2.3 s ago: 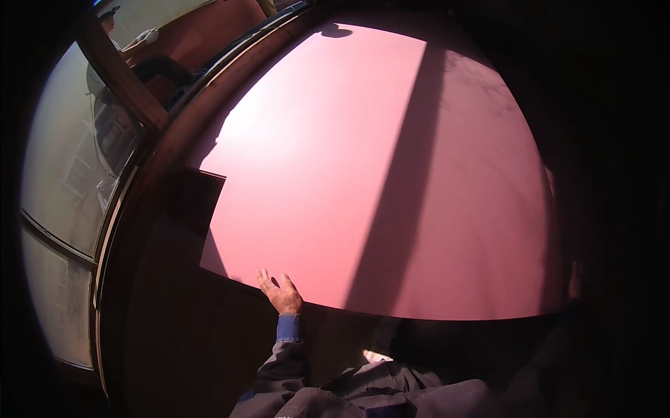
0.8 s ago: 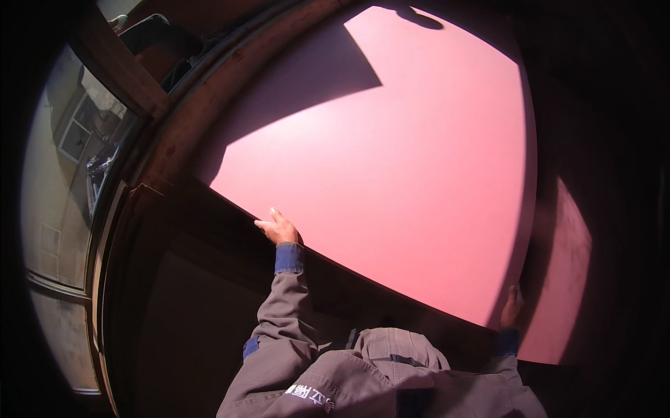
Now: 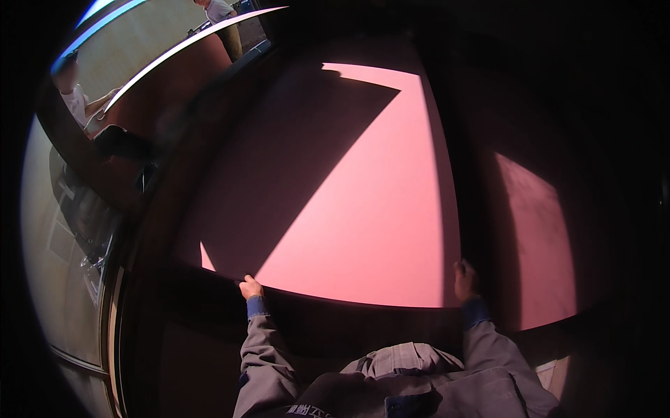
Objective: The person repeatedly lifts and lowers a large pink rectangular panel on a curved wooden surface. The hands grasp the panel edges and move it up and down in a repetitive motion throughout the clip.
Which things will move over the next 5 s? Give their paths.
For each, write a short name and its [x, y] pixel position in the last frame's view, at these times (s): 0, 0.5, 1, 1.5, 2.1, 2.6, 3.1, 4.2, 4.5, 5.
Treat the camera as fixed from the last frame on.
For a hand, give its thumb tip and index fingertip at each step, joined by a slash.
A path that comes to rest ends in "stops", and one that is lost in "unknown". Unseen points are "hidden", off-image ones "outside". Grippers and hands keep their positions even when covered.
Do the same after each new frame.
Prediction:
large pink panel: [340, 172] [383, 211] [345, 243] [345, 243] [345, 243] [345, 243] [345, 243] [345, 243] [345, 243] hidden
large pink panel: [188, 44] [188, 44] [188, 44] [277, 143] [360, 164] [422, 208] [433, 316] [393, 399] [392, 297] [422, 250]
left hand: [235, 278]/[236, 284] [355, 376]/[351, 377] [220, 308]/[224, 305] [296, 233]/[257, 238] [449, 319]/[432, 317] [481, 337]/[479, 338] [457, 410]/[458, 411] outside outside [289, 352]/[295, 356]
right hand: [448, 262]/[449, 259] [434, 260]/[437, 255] [442, 259]/[443, 253] [460, 262]/[459, 259] [509, 260]/[499, 258] [527, 309]/[521, 305] [503, 395]/[496, 387] outside outside/[448, 415] [562, 301]/[550, 303]

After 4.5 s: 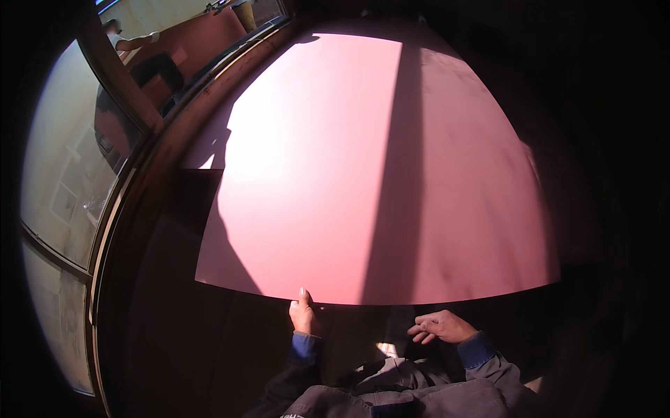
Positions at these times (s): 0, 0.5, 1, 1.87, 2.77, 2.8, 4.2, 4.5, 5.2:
large pink panel: [372, 162] [403, 113] [390, 175] [432, 197] [453, 213] [457, 214] [302, 225] stops
large pink panel: hidden hidden hidden hidden [385, 26] [385, 26] [529, 282] [491, 361] outside
left hand: [301, 287]/[307, 297] [280, 218]/[284, 228] [276, 215]/[274, 226] [273, 205]/[265, 214] [301, 257]/[300, 253] [297, 250]/[294, 245] [475, 370]/[468, 375] [448, 409]/[436, 415] [238, 388]/[241, 389]
right hand: [434, 307]/[424, 306] [548, 220]/[537, 225] [524, 282]/[519, 277] [497, 331]/[509, 324] [484, 310]/[493, 304] [486, 311]/[494, 304] [518, 367]/[520, 358] [488, 402]/[491, 394] outside

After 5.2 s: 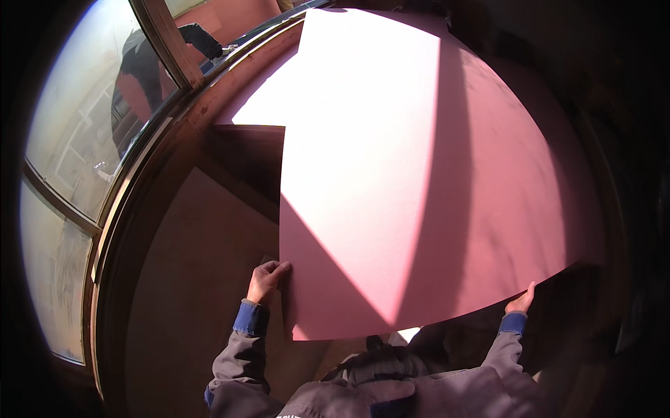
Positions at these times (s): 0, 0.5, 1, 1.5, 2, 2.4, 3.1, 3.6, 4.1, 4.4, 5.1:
large pink panel: [408, 167] [400, 157] [460, 92] [439, 82] [367, 71] [344, 64] [367, 70] [373, 50] [301, 89] stops
large pink panel: hidden hidden hidden hidden hidden hidden outside [301, 21] [348, 35] [405, 39] [448, 127]
left hand: [286, 264]/[289, 271] [309, 312]/[316, 323] [361, 221]/[365, 235] [339, 149]/[325, 164] [285, 135]/[283, 146] [275, 137]/[272, 146] [273, 122]/[274, 132] [259, 69]/[243, 84] [339, 83]/[335, 90] [405, 115]/[401, 122] [460, 258]/[460, 270]
right hand: [534, 282]/[525, 274] [477, 303]/[466, 291] [585, 219]/[583, 219] [556, 193]/[551, 193] [500, 167]/[502, 167] [482, 160]/[492, 161] [467, 161]/[477, 158] [481, 166]/[489, 168] [486, 162]/[487, 168] [523, 143]/[513, 156] [558, 304]/[548, 297]

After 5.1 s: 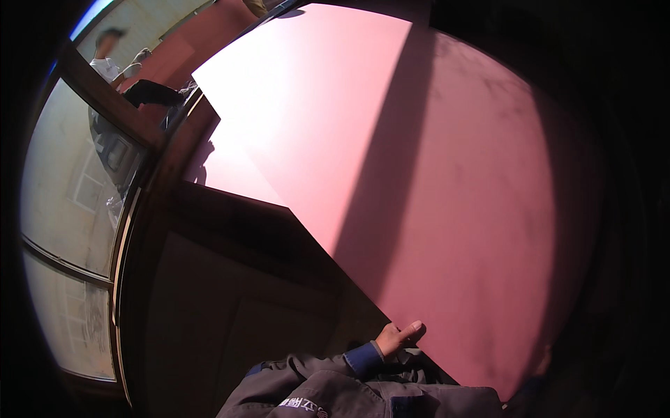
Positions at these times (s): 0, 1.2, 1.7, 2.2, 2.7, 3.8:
large pink panel: [408, 167] [445, 332] [416, 156] [425, 134] [379, 132] [317, 115]
left hand: [419, 319]/[421, 329] [350, 343]/[361, 348] [323, 276]/[334, 281] [250, 224]/[259, 233] [297, 215]/[288, 229] [245, 181]/[235, 193]
right hand: [550, 346]/[541, 335] [492, 413]/[492, 398] [358, 314]/[352, 315] [603, 233]/[601, 238] [555, 235]/[549, 233] [462, 199]/[471, 200]

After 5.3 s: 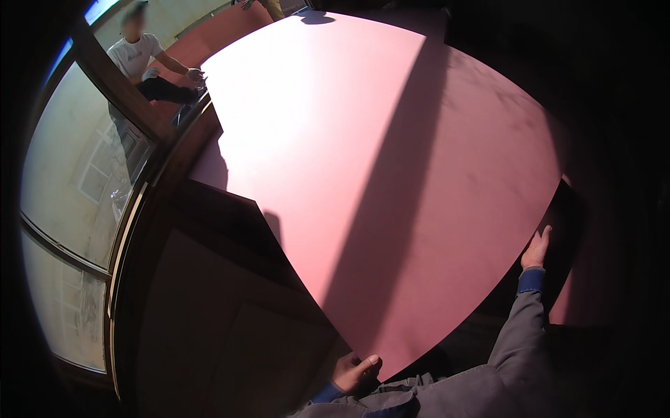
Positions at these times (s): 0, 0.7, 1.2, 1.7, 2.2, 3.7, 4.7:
large pink panel: [377, 162] [363, 257] [328, 287] [367, 204] [406, 185] [401, 346] [225, 277]
large pink panel: hidden hidden hidden hidden hidden [302, 87] outside
left hand: [375, 353]/[376, 358] [270, 395]/[270, 397] [249, 398]/[260, 388] [261, 294]/[272, 302] [284, 242]/[291, 256] [248, 241]/[252, 236] outside
right hand: [552, 227]/[533, 226] [503, 365]/[497, 352] outside [565, 358]/[572, 350] [555, 335]/[551, 335] [446, 417]/[456, 412] outside

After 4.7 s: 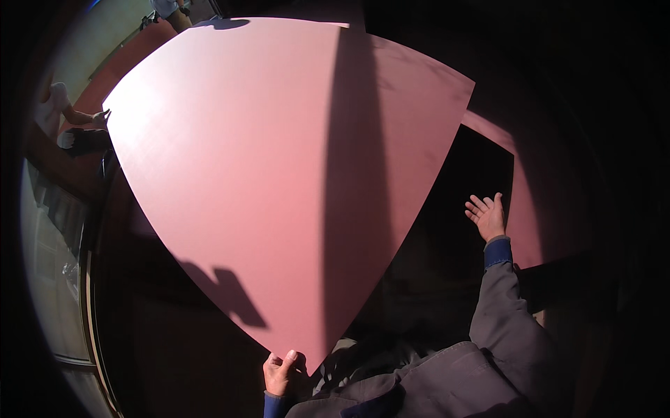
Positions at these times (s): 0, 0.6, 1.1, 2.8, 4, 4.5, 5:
large pink panel: [288, 146] [357, 230] [255, 351] [210, 156] [202, 147] [132, 221] [132, 221]
large pink panel: hidden hidden hidden hidden [149, 79] [165, 104] [216, 131]
left hand: [292, 353]/[293, 355] outside outside [172, 231]/[169, 243] [138, 242]/[147, 242] [149, 185]/[156, 198] [253, 298]/[254, 302]
right hand: [500, 193]/[484, 198] [528, 237]/[520, 232] outside/[472, 402] [414, 175]/[418, 172] [420, 195]/[424, 194] [400, 182]/[407, 182] [464, 185]/[445, 192]

